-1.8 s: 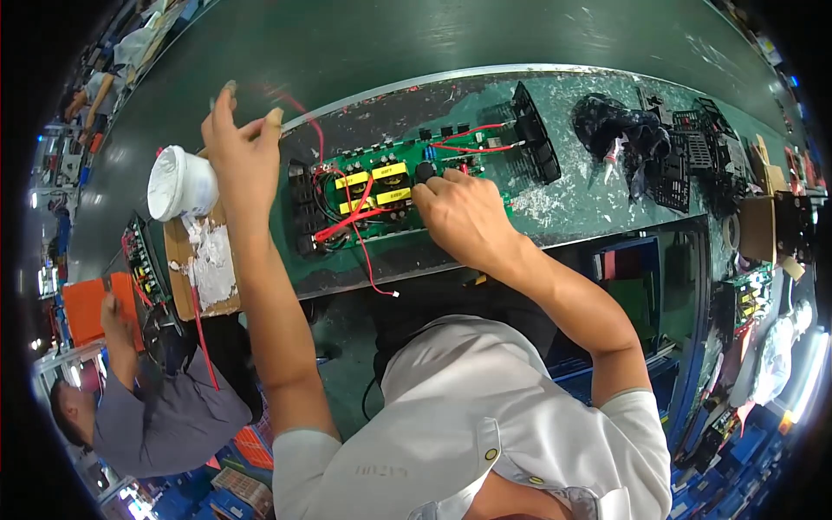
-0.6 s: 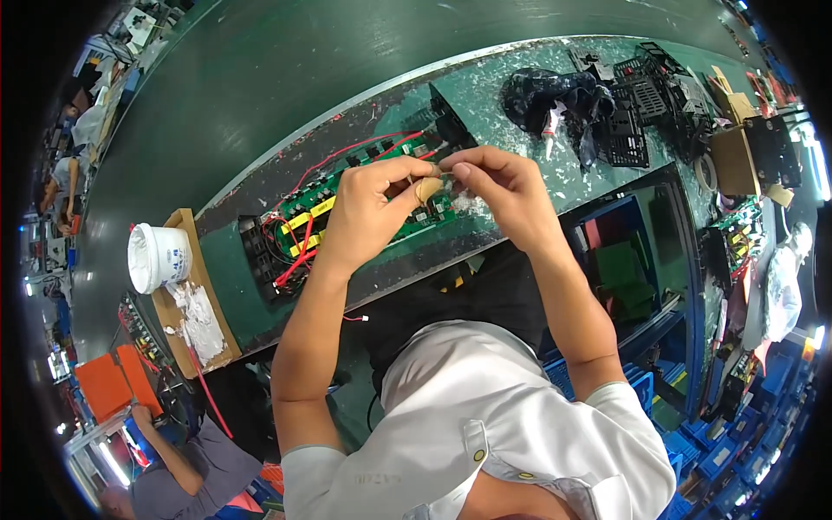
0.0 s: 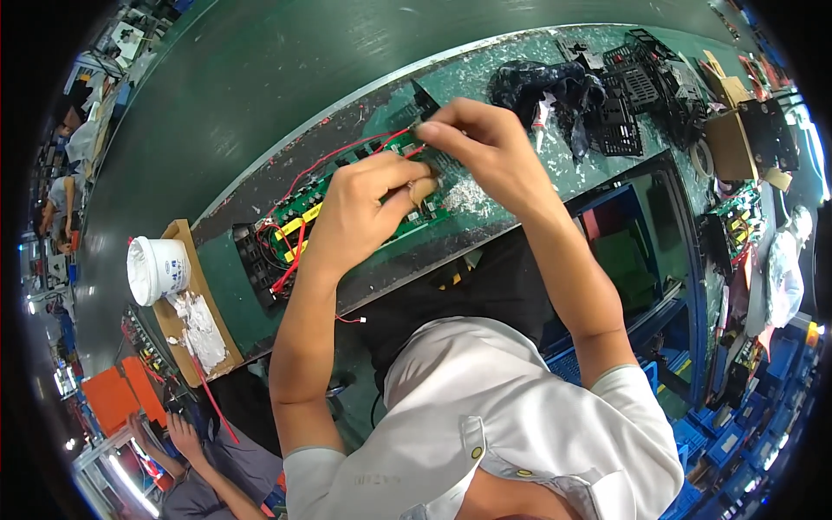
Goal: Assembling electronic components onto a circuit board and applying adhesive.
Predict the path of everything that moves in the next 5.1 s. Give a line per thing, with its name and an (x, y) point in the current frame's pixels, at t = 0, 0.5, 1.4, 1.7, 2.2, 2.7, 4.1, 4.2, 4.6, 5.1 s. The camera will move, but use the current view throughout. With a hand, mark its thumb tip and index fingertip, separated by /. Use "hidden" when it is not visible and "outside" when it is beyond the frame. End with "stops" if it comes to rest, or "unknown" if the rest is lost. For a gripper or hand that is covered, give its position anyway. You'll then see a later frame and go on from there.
black vented end panel with wired socket: (426, 104) (426, 104) (426, 104) (426, 104) (430, 134) (429, 149) (429, 172) (430, 165) (429, 153) (425, 154)
left hand: (424, 191)/(428, 173) (419, 181)/(429, 159) (417, 187)/(418, 169) (410, 177)/(414, 160) (393, 142)/(389, 133) (396, 148)/(395, 137) (413, 172)/(414, 142) (411, 176)/(410, 156) (391, 147)/(388, 134) (397, 153)/(394, 139)
right hand: (425, 132)/(428, 141) (426, 184)/(433, 184) (439, 167)/(436, 176) (428, 175)/(432, 171) (451, 166)/(432, 114) (450, 192)/(428, 131) (430, 159)/(433, 156) (430, 161)/(431, 159) (423, 174)/(421, 129) (427, 165)/(420, 121)

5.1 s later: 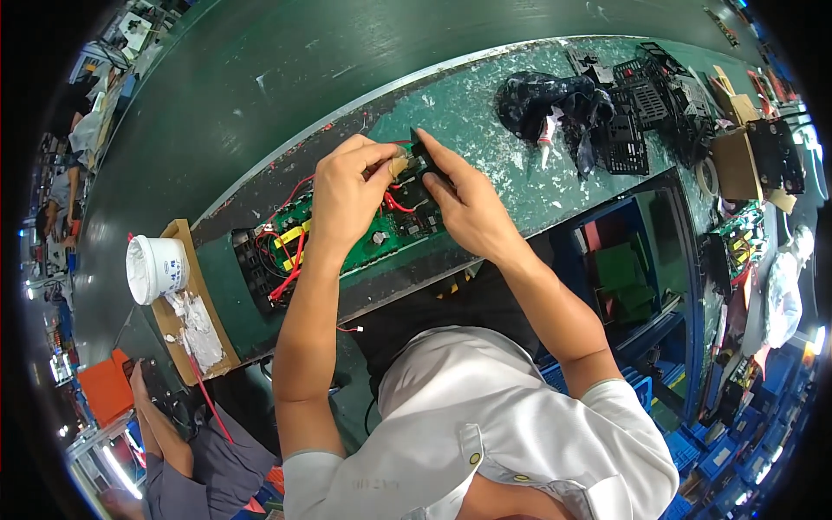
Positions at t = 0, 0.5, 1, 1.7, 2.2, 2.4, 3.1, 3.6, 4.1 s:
green circuit board with yellow transformers and black end panels: (367, 231) (367, 231) (342, 227) (344, 207) stops
black vented end panel with wired socket: (426, 166) (432, 167) (443, 168) (449, 166) (434, 169) (438, 157) (441, 166) stops
left hand: (398, 164)/(395, 149) (413, 156)/(409, 143) (262, 215)/(253, 197) (247, 210)/(247, 207) (326, 169)/(317, 151) (300, 159)/(299, 149) (376, 224)/(369, 213) (365, 225)/(362, 206) (381, 248)/(372, 221)
right hand: (428, 178)/(422, 132) (435, 174)/(430, 133) (452, 168)/(450, 128) (347, 325)/(351, 312) (405, 199)/(406, 162) (447, 191)/(452, 154) (413, 234)/(408, 218) (409, 250)/(403, 242) (397, 232)/(390, 230)

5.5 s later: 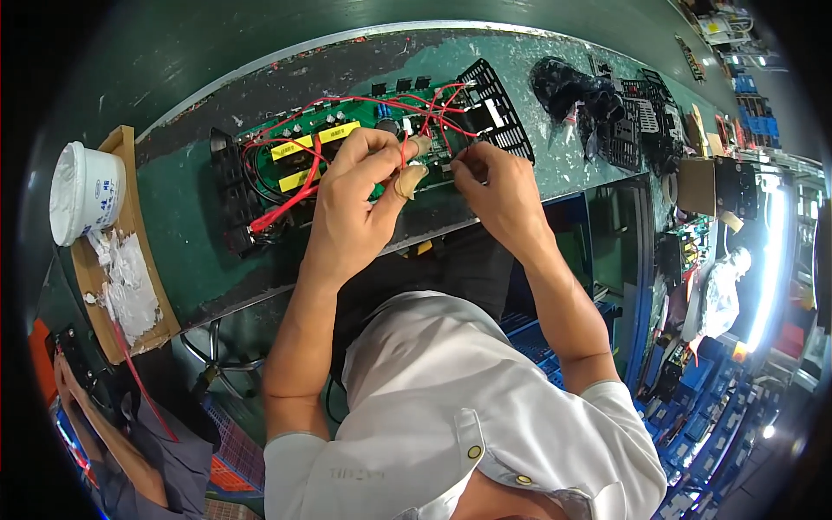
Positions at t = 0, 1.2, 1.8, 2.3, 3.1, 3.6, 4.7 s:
dark glue-stained rag: (573, 91) (573, 91) (573, 91) (573, 91) (573, 91) (573, 91) (603, 99)
left hand: (418, 174)/(411, 156) (426, 182)/(427, 166) (419, 178)/(419, 163) (421, 179)/(398, 146) (408, 186)/(426, 169) (421, 180)/(428, 167) (424, 154)/(430, 139)
right hand: (458, 166)/(462, 164) (481, 167)/(478, 143) (448, 171)/(445, 157) (438, 178)/(434, 175) (451, 167)/(457, 163) (443, 168)/(455, 173) (589, 111)/(581, 121)

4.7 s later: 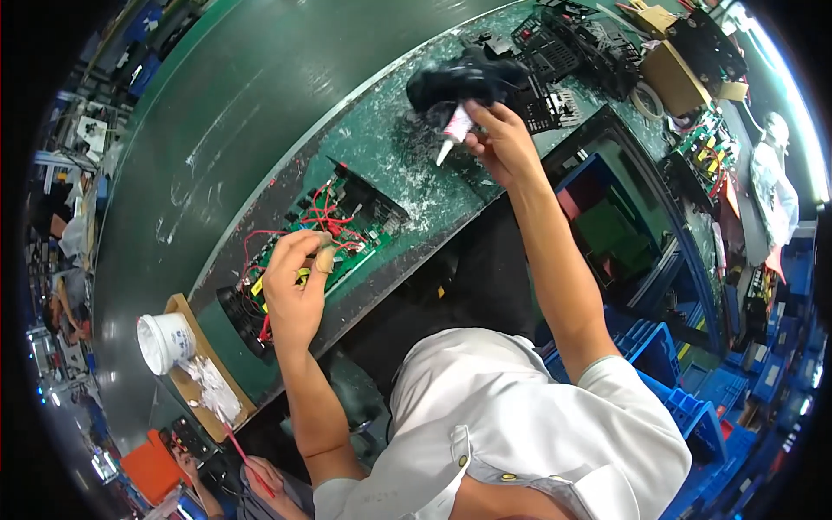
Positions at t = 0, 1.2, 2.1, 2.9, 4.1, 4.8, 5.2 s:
green circuit board with yellow transformers and black end panels: (325, 240) (325, 240) (325, 240) (325, 240) (325, 245) (313, 247) (252, 223)
black vented end panel with wired socket: (368, 195) (368, 195) (368, 195) (368, 195) (381, 187) (367, 204) (280, 138)
small adhesive tube with white nozzle: (456, 129) (413, 227) (406, 239) (397, 243) (453, 198) (460, 92) hidden
dark glue-stained rag: (464, 83) (467, 195) (463, 211) (453, 217) (496, 139) (430, 87) (424, 84)
left hand: (326, 253)/(324, 240) (349, 267)/(347, 239) (348, 248)/(342, 237) (345, 246)/(340, 233) (255, 300)/(221, 285) (261, 295)/(248, 294) (215, 294)/(212, 288)
right hand: (468, 102)/(474, 113) (435, 224)/(427, 223) (457, 230)/(435, 231) (434, 240)/(416, 232) (471, 201)/(464, 197) (465, 110)/(459, 88) (418, 186)/(410, 165)

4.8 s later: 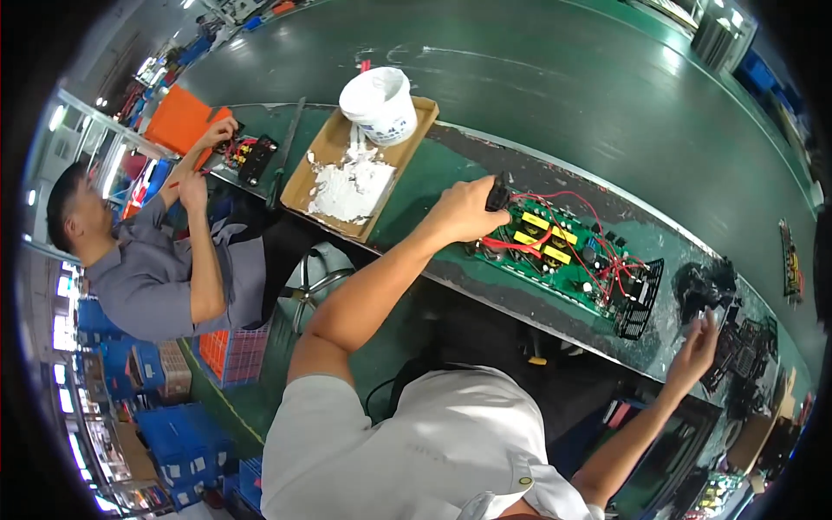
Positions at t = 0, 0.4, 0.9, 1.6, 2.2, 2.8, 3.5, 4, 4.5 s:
green circuit board with yellow transformers and black end panels: (566, 251) (573, 189) (380, 9) (251, 105) (324, 105) stops
black vented end panel with wired socket: (640, 299) (677, 217) hidden hidden hidden hidden hidden hidden hidden
green circuit board with yellow transformers and loose red wires: (789, 260) (789, 260) (789, 260) (789, 260) (789, 260) (789, 260) (784, 260) (778, 243) (676, 263)
black vented plastic socket panel: hidden hidden hidden hidden (727, 362) (727, 353) (721, 355) (714, 343) (703, 345)
left hand: (501, 214)/(489, 195) (488, 165)/(482, 155) (326, 36)/(325, 45) (260, 139)/(263, 137) (321, 87)/(314, 82) outside (763, 262)/(771, 242) (755, 228)/(764, 211) (550, 236)/(565, 239)
right hand: (697, 323)/(708, 310) (639, 317)/(649, 302) (642, 317)/(651, 305) (672, 316)/(657, 290) (663, 334)/(659, 321) (723, 367)/(721, 369) (700, 355)/(712, 360) (702, 348)/(713, 350) (710, 345)/(719, 346)

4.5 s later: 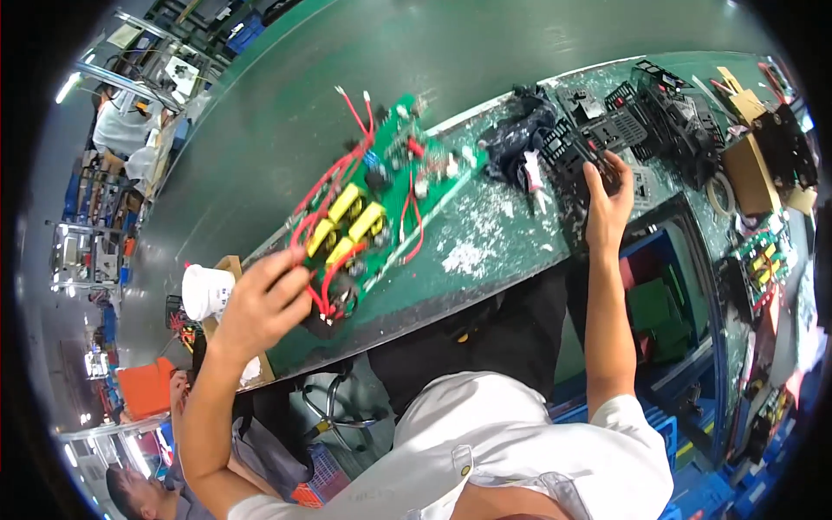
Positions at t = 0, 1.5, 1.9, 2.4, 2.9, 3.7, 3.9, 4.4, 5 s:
green circuit board with yellow transformers and loose red wires: (374, 211) (369, 258) (371, 260) (361, 262) stops
black vented plastic socket panel: (581, 175) (460, 197) (443, 220) (260, 196) (235, 130) (465, 203) (463, 203) (469, 210) (485, 215)
left hand: (299, 299)/(300, 295) (408, 336)/(397, 314) (333, 301)/(305, 267) (229, 175)/(234, 163) (187, 141)/(193, 127) (465, 375)/(474, 356) (464, 375)/(470, 358) (492, 387)/(506, 372) (477, 345)/(482, 312)
right hand: (589, 167)/(604, 154) (490, 202)/(482, 191) (469, 217)/(468, 207) (341, 313)/(342, 253) (350, 362)/(331, 381) (486, 172)/(452, 164) (479, 173)/(449, 167) (501, 171)/(449, 174) (525, 176)/(466, 177)

